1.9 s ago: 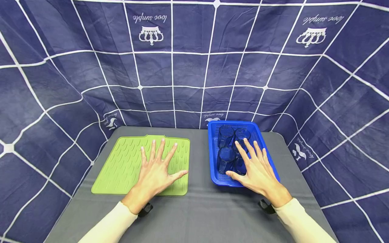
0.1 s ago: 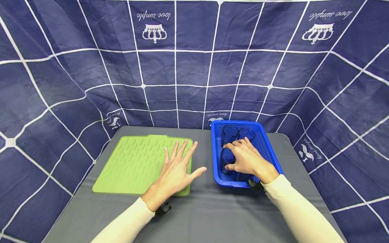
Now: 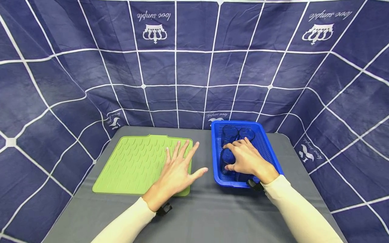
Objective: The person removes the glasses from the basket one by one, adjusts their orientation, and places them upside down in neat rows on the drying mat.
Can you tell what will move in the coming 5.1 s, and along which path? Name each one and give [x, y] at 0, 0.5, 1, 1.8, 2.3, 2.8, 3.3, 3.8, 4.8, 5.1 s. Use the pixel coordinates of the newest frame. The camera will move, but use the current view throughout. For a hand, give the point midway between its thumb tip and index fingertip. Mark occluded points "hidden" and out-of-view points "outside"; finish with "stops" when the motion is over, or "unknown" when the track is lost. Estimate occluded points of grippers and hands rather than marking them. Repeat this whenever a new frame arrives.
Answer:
dark blue translucent drinking glass: [227, 161] [227, 159] [228, 153] [221, 144] [213, 146] [208, 149] [204, 152] [201, 154] [196, 154] [194, 155]
left hand: [201, 157] [200, 153] [202, 153] [199, 154] [200, 152] [200, 154] [199, 155] [198, 157] [192, 158] [189, 159]
right hand: [224, 160] [224, 156] [226, 151] [219, 142] [213, 144] [212, 148] [211, 150] [209, 151] [205, 152] [205, 153]

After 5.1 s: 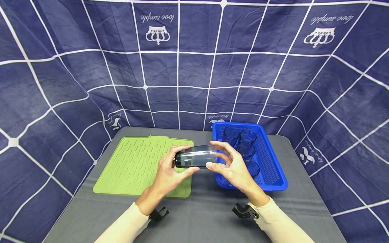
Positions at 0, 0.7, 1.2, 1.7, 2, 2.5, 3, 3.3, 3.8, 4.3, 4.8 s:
dark blue translucent drinking glass: [196, 157] [180, 153] [170, 149] [161, 147] [155, 145] [149, 143] [144, 139] [140, 137] [134, 135] [131, 133] [131, 134]
left hand: [191, 160] [175, 155] [165, 151] [155, 148] [150, 146] [142, 144] [136, 139] [133, 137] [126, 133] [124, 130] [125, 130]
right hand: [207, 155] [215, 152] [222, 151] [228, 147] [231, 147] [235, 147] [238, 149] [240, 151] [241, 156] [240, 162] [239, 169]

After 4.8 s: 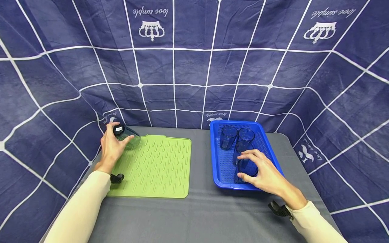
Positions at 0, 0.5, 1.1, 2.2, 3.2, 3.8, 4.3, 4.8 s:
dark blue translucent drinking glass: [245, 171] [245, 171] [245, 171] [245, 171] [243, 171] [240, 171] [239, 169] [235, 164]
right hand: [237, 169] [238, 171] [238, 171] [239, 171] [237, 171] [234, 170] [234, 167] [231, 162]

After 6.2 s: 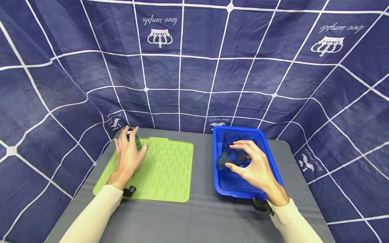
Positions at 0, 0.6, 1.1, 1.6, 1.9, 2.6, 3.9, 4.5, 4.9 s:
dark blue translucent drinking glass: [231, 157] [225, 156] [220, 156] [215, 154] [212, 155] [203, 159] [197, 161] [195, 161] [193, 161]
left hand: [138, 136] [159, 142] [179, 150] [194, 156] [196, 158] [198, 163] [193, 165] [188, 165] [186, 163]
right hand: [227, 158] [220, 155] [216, 154] [212, 151] [212, 151] [208, 154] [208, 157] [206, 160] [205, 161]

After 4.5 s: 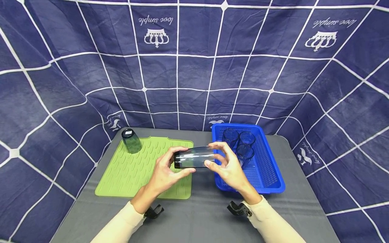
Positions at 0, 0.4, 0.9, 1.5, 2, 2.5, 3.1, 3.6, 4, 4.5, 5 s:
dark blue translucent drinking glass: [194, 158] [193, 158] [192, 156] [180, 152] [174, 150] [171, 149] [167, 146] [163, 144] [162, 142] [159, 141] [157, 142]
left hand: [188, 162] [185, 161] [183, 159] [172, 155] [166, 151] [164, 150] [161, 145] [159, 141] [159, 137] [156, 135] [155, 135]
right hand: [205, 156] [204, 157] [205, 155] [215, 153] [223, 152] [234, 150] [243, 150] [245, 150] [246, 149] [244, 150] [243, 151]

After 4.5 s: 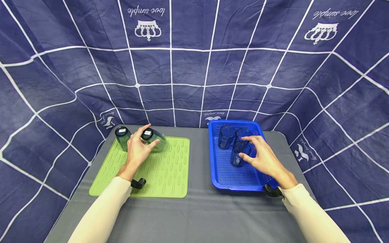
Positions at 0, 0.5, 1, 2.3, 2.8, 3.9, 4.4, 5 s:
dark blue translucent drinking glass: [240, 154] [240, 154] [240, 154] [240, 154] [240, 154] [236, 156] [232, 155] [231, 154]
right hand: [241, 148] [240, 149] [239, 149] [239, 149] [237, 149] [236, 148] [232, 148] [230, 149]

